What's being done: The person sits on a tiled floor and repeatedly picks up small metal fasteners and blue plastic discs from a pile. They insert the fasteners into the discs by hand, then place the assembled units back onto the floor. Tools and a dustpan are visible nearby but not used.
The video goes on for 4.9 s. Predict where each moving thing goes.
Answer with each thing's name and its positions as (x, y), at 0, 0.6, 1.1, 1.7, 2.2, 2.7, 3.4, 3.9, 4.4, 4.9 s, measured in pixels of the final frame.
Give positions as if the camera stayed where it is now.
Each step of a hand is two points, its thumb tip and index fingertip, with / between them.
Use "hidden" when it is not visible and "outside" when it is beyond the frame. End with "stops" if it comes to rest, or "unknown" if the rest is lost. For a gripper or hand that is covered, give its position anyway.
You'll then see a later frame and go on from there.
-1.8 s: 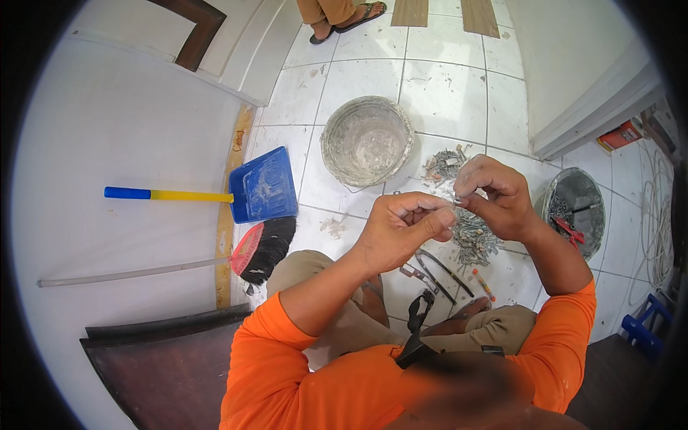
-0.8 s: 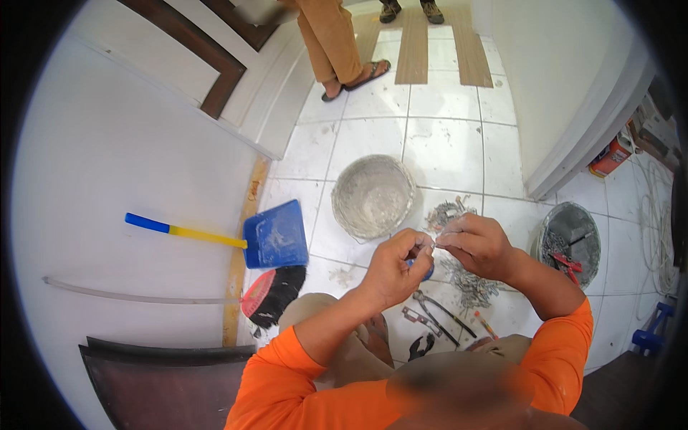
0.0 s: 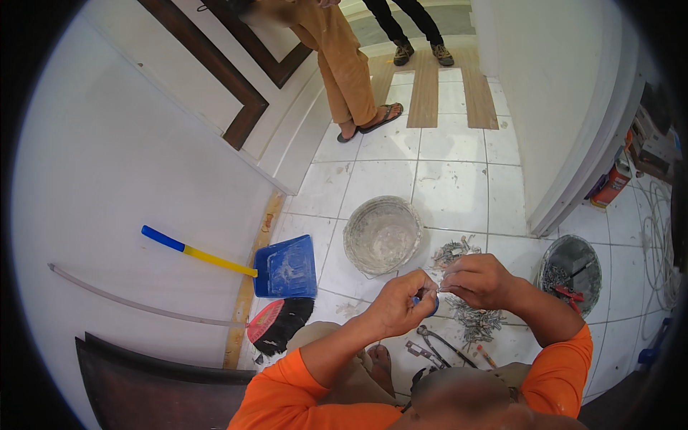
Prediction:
small metal fastener: (439, 289) (440, 284) (436, 290) (435, 288) (434, 287) (433, 296) (435, 301) (450, 323) (424, 328) (439, 331)
left hand: (433, 295)/(431, 293) (437, 292)/(435, 294) (430, 297)/(433, 297) (427, 281)/(428, 287) (428, 289)/(431, 293) (423, 303)/(425, 305) (439, 309)/(442, 310) (444, 333)/(449, 329) (422, 331)/(419, 331) (429, 333)/(435, 334)
right hand: (447, 291)/(447, 285) (448, 286)/(448, 279) (446, 294)/(442, 287) (445, 279)/(439, 271) (443, 287)/(437, 282) (443, 296)/(435, 292) (444, 303)/(439, 297) (469, 324)/(463, 318) (441, 328)/(444, 321) (456, 332)/(452, 330)

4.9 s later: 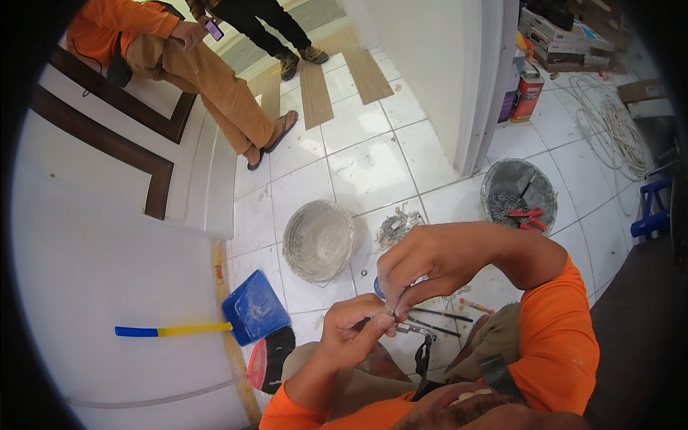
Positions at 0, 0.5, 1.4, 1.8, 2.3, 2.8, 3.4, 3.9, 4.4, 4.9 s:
small metal fastener: (392, 314) (387, 306) (386, 287) (386, 279) (377, 299) (369, 320) (374, 270) (378, 276) (379, 287) (382, 269)
left hand: (387, 318)/(395, 317) (384, 310)/(393, 310) (376, 278)/(395, 287) (386, 287)/(399, 292) (367, 297)/(381, 308) (356, 311)/(376, 315) (365, 272)/(387, 281) (368, 283)/(390, 286) (370, 277)/(384, 283) (378, 277)/(389, 279)
right hand: (406, 310)/(400, 311) (400, 306)/(394, 298) (383, 264)/(393, 259) (379, 276)/(398, 268) (410, 162)/(371, 183) (424, 181)/(462, 120) (385, 282)/(362, 272) (386, 272)/(376, 269) (418, 179)/(414, 176) (392, 266)/(384, 262)

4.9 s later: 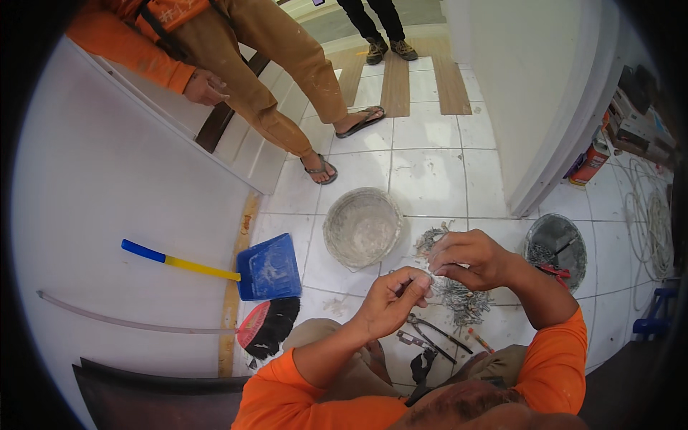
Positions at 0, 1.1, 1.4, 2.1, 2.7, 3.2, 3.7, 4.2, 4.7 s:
small metal fastener: (430, 274) (433, 290) (429, 294) (335, 274) (276, 278) (288, 283) (316, 272) (373, 257) (423, 253)
left hand: (424, 281)/(431, 285) (424, 291)/(429, 305) (422, 302)/(430, 313) (325, 285)/(339, 282) (269, 285)/(285, 283) (284, 287)/(289, 296) (311, 279)/(312, 285) (360, 259)/(368, 246) (415, 258)/(414, 238)
right hand: (440, 275)/(436, 269) (436, 295)/(430, 289) (438, 295)/(433, 290) (342, 271)/(333, 267) (275, 277)/(270, 274) (291, 283)/(282, 279) (320, 274)/(315, 269) (384, 263)/(379, 254) (435, 258)/(433, 251)

